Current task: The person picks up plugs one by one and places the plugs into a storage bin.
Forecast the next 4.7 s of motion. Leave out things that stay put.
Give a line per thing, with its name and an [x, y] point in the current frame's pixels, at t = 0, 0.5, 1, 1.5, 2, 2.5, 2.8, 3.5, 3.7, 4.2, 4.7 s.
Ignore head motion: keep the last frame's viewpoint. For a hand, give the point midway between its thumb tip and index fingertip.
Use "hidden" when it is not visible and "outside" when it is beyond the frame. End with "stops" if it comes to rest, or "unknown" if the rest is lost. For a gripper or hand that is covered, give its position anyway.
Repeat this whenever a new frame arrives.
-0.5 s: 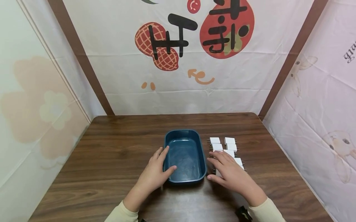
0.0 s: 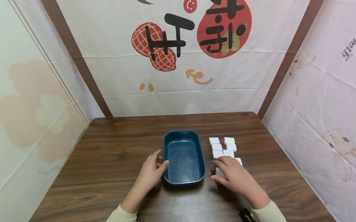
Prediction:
white plug adapter: [220, 172] [220, 172] [221, 173] [220, 173] [220, 172] [220, 168] [219, 166] [211, 164] [207, 163] [200, 161] [192, 164]
right hand: [205, 168] [209, 170] [211, 173] [211, 173] [211, 172] [210, 168] [209, 165] [201, 163] [198, 162] [190, 161] [181, 164]

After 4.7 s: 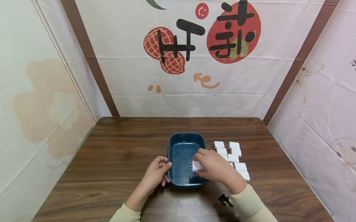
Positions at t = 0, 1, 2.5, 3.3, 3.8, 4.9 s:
white plug adapter: [198, 166] [186, 173] [180, 179] stops
right hand: [187, 166] [176, 173] [171, 180] [172, 180] [172, 179] [188, 170]

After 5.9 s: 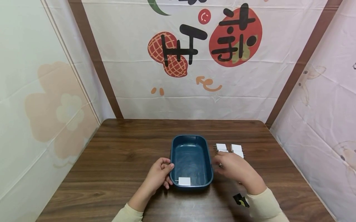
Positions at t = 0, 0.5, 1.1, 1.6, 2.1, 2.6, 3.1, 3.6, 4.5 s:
white plug adapter: [228, 168] [228, 168] [228, 168] [228, 168] [228, 169] [229, 170] [228, 170] [227, 170] [222, 162]
right hand: [207, 166] [212, 165] [216, 168] [217, 169] [219, 169] [221, 169] [221, 170] [219, 170] [214, 162]

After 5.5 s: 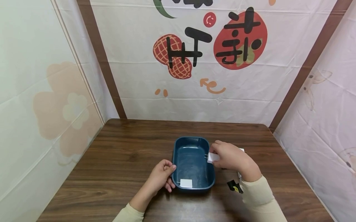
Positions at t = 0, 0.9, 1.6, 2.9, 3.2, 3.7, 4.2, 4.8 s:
white plug adapter: [213, 158] [204, 159] [197, 160] [189, 167] [188, 169] [186, 172] stops
right hand: [204, 158] [194, 160] [187, 161] [179, 167] [178, 168] [177, 171] stops

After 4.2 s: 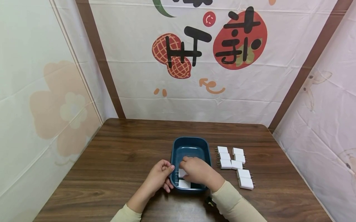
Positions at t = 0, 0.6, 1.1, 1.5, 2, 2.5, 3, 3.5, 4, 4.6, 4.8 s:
right hand: [175, 172] [174, 173] [173, 174] [173, 174] [173, 174] [173, 173] [174, 171] [179, 165] [187, 158] [197, 152] [200, 152]

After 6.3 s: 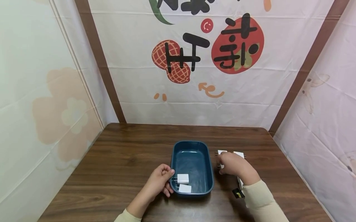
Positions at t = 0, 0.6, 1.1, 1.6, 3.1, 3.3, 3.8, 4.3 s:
white plug adapter: [223, 166] [223, 168] [223, 168] [223, 168] [222, 165] [223, 164] [222, 160] [221, 159]
right hand: [212, 169] [215, 171] [216, 168] [215, 168] [215, 165] [216, 164] [214, 160] [213, 158]

